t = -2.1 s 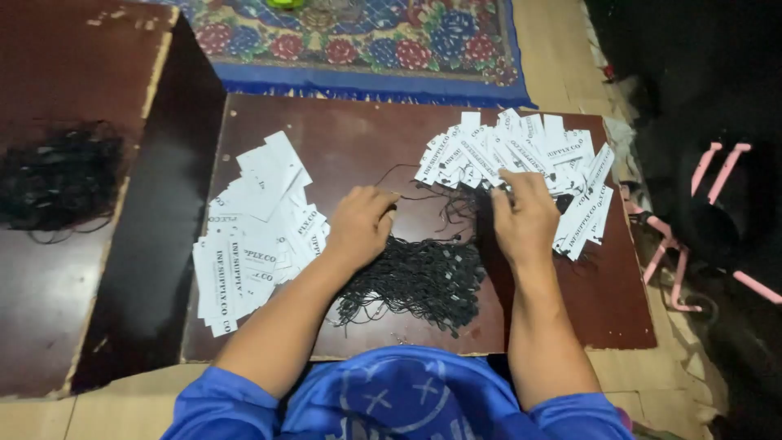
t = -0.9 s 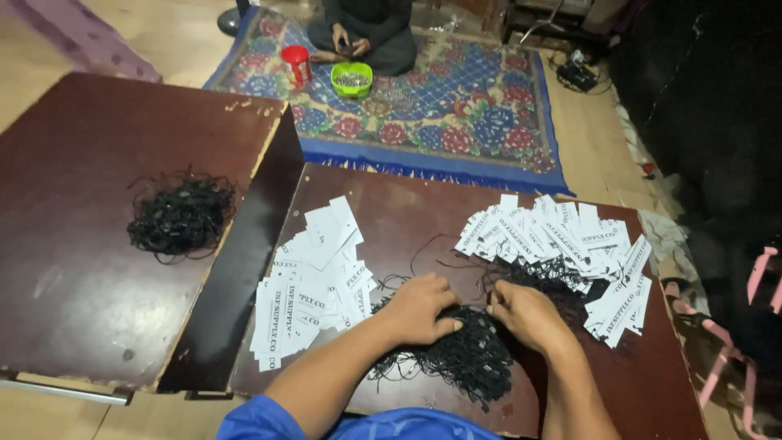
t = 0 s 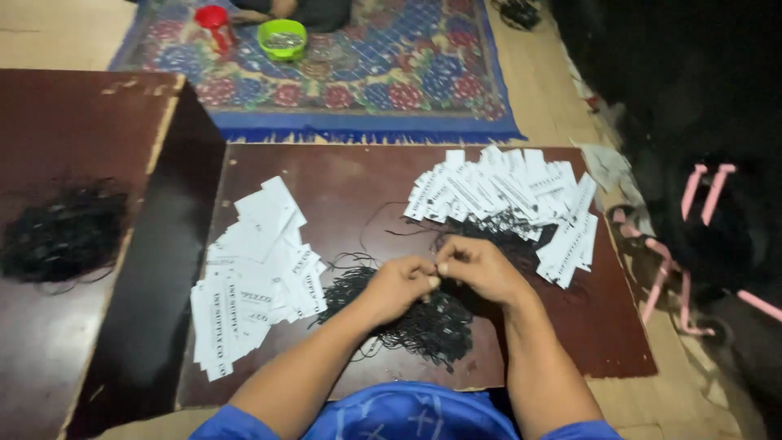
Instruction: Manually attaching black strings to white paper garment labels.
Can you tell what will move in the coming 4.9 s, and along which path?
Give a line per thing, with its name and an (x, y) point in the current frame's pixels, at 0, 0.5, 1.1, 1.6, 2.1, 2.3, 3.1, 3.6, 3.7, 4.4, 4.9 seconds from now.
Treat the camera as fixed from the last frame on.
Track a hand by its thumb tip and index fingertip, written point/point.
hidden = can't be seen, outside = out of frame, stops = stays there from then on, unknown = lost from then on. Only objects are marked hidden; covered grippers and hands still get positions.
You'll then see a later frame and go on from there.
black string loop: (437, 269) (426, 250) (406, 251) (400, 255) (411, 263) (409, 261) (410, 265) (403, 265) (404, 266) (413, 262) (418, 256)
white paper garment label: hidden hidden hidden hidden hidden hidden hidden hidden hidden (387, 223) (402, 252)
left hand: (435, 284)/(434, 273) (392, 250)/(395, 252) (363, 229)/(365, 226) (384, 237)/(390, 235) (409, 259)/(417, 232) (409, 258)/(413, 250) (372, 234)/(368, 238) (271, 233)/(255, 233) (272, 232)/(254, 230) (375, 236)/(385, 223) (407, 268)/(400, 245)
right hand: (434, 268)/(435, 265) (469, 254)/(462, 250) (455, 274)/(444, 267) (416, 265)/(411, 259) (407, 269)/(406, 269) (411, 263)/(412, 268) (414, 259)/(414, 260) (409, 260)/(412, 264) (409, 260)/(412, 263) (418, 253)/(417, 258) (423, 245)/(422, 253)

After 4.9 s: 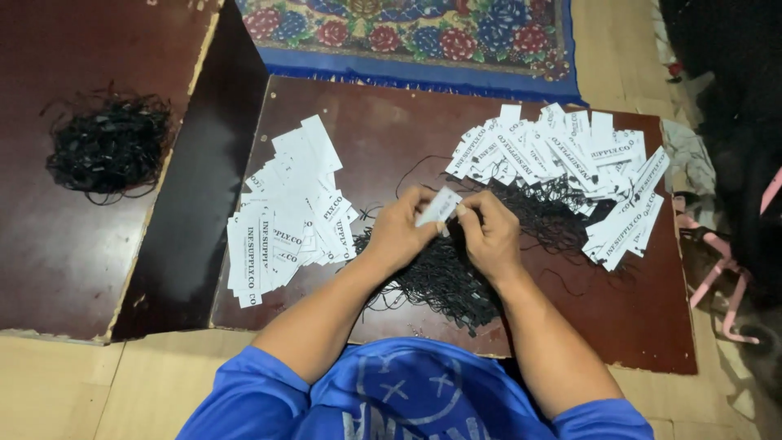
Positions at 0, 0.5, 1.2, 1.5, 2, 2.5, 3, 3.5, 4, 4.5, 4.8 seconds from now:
black string loop: (456, 214) (451, 213) (444, 224) (439, 220) (428, 199) (451, 197) (483, 199) hidden hidden hidden hidden
white paper garment label: (439, 208) (444, 215) (427, 250) (430, 256) (451, 181) (500, 153) (533, 146) (496, 163) stops
left hand: (442, 225)/(438, 200) (440, 220)/(452, 206) (440, 220)/(441, 222) (436, 212)/(435, 223) (385, 175)/(384, 176) (406, 189)/(407, 187) (418, 209)/(411, 213) (410, 191)/(408, 193) (400, 180)/(400, 177) (418, 196)/(411, 196) (405, 190)/(408, 186)
right hand: (463, 203)/(461, 211) (456, 211)/(457, 215) (445, 225)/(448, 229) (438, 229)/(435, 218) (464, 210)/(465, 211) (506, 187)/(507, 188) (539, 184)/(539, 173) (495, 198)/(490, 191) (461, 216)/(461, 199) (447, 225)/(442, 216) (470, 208)/(464, 194)

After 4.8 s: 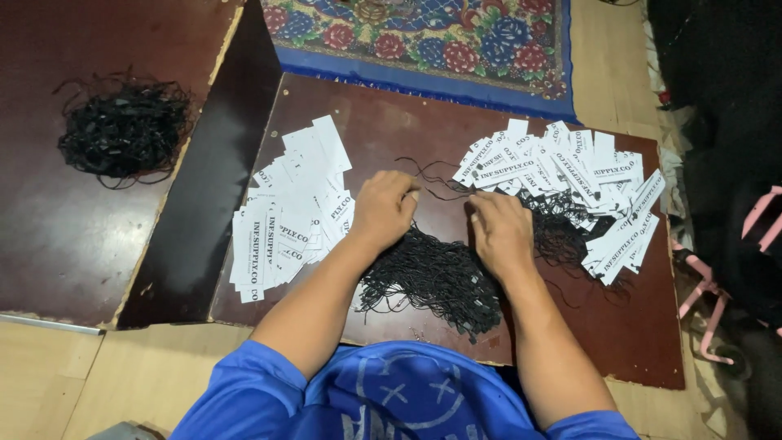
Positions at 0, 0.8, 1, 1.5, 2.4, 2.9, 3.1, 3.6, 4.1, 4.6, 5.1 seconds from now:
black string loop: hidden hidden hidden (447, 240) (464, 223) (463, 205) (461, 199) (448, 213) (453, 229) (452, 228) (452, 223)
left hand: (414, 195)/(417, 191) (416, 200)/(422, 196) (410, 193)/(417, 189) (430, 225)/(432, 223) (444, 227)/(441, 229) (407, 182)/(411, 186) (396, 174)/(401, 178) (403, 181)/(407, 184) (450, 224)/(449, 228) (449, 226)/(445, 230) (326, 162)/(314, 153)
right hand: (475, 216)/(471, 203) (449, 238)/(449, 236) (481, 221)/(474, 217) (452, 249)/(460, 244) (489, 224)/(483, 216) (528, 213)/(522, 203) (530, 214)/(526, 205) (496, 229)/(491, 222) (453, 231)/(455, 225) (453, 228)/(452, 228) (459, 222)/(459, 226)

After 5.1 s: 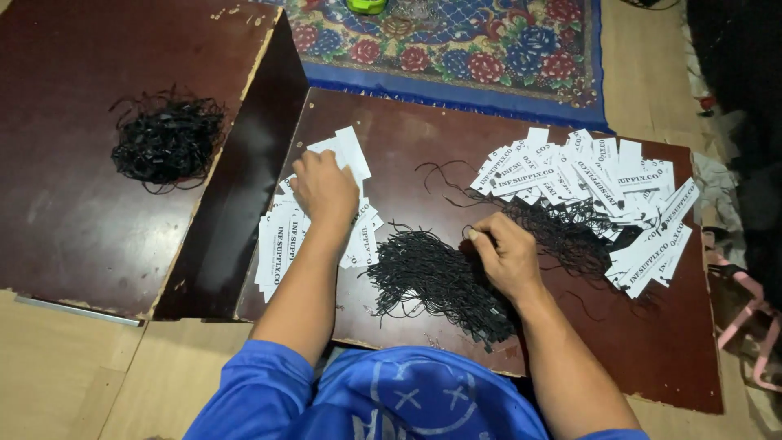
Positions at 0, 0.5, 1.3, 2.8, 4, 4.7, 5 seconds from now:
white paper garment label: hidden hidden hidden (434, 189) (459, 236) (452, 251) (459, 249)
left hand: (345, 171)/(334, 162) (340, 181)/(321, 174) (363, 215)/(358, 203) (425, 221)/(426, 200) (470, 226)/(484, 210) (472, 232)/(480, 223) (478, 234)/(483, 223)

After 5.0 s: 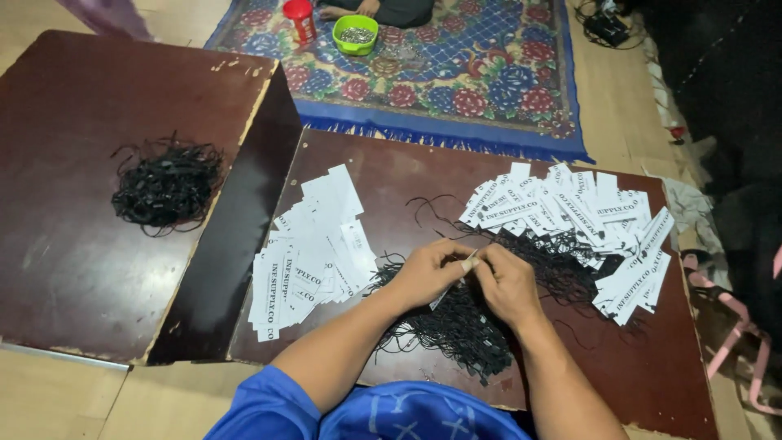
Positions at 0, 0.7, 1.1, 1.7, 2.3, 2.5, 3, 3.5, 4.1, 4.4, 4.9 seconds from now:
black string loop: (474, 259) (475, 260) (467, 263) (466, 262) (456, 247) (470, 247) (473, 247) (478, 247) (483, 239) hidden hidden
white paper garment label: (455, 280) (454, 281) (448, 282) (445, 272) (485, 216) (498, 211) (505, 208) (518, 203) (540, 202) hidden hidden
left hand: (473, 265)/(477, 254) (468, 264)/(473, 254) (461, 260)/(465, 261) (458, 255)/(463, 260) (416, 212)/(414, 216) (442, 239)/(442, 236) (440, 244)/(434, 248) (436, 242)/(430, 248) (430, 234)/(433, 231) (442, 249)/(448, 250) (423, 227)/(430, 225)
right hand: (474, 259)/(476, 265) (475, 261)/(475, 265) (469, 266)/(470, 273) (468, 260)/(468, 254) (496, 245)/(499, 243) (504, 242)/(508, 241) (510, 240)/(516, 238) (520, 238)/(526, 237) (544, 239)/(557, 232) (603, 239)/(613, 234) (607, 237)/(605, 230)

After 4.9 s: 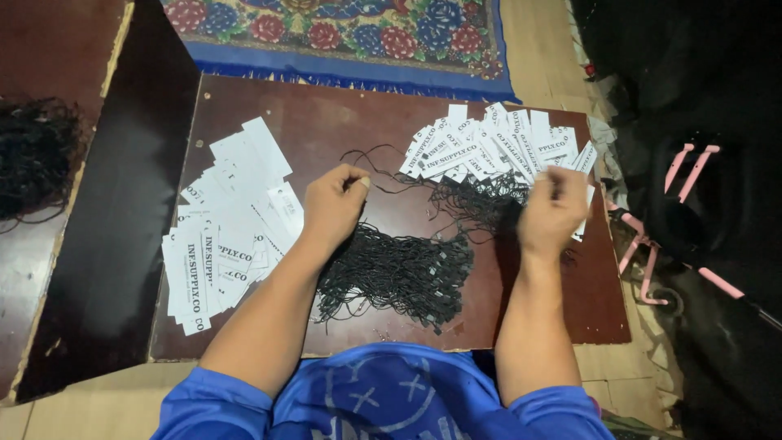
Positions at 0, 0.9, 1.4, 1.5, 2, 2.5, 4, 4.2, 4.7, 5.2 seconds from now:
black string loop: hidden (434, 224) (431, 216) (430, 215) (432, 232) (431, 205) (409, 219) (444, 201) (430, 205) (428, 206)
left hand: (363, 184)/(370, 181) (385, 204)/(392, 199) (423, 235)/(430, 215) (425, 245)/(427, 227) (410, 239)/(405, 238) (378, 202)/(381, 200) (372, 181)/(363, 181) (286, 157)/(279, 158) (284, 190)/(267, 193) (288, 212)/(266, 193)
right hand: (547, 177)/(545, 169) (444, 236)/(443, 231) (448, 207)/(448, 197) (439, 207)/(440, 199) (449, 218)/(441, 201) (482, 197)/(484, 184) (415, 213)/(415, 217) (455, 193)/(454, 197) (434, 201)/(434, 204) (433, 199)/(433, 202)

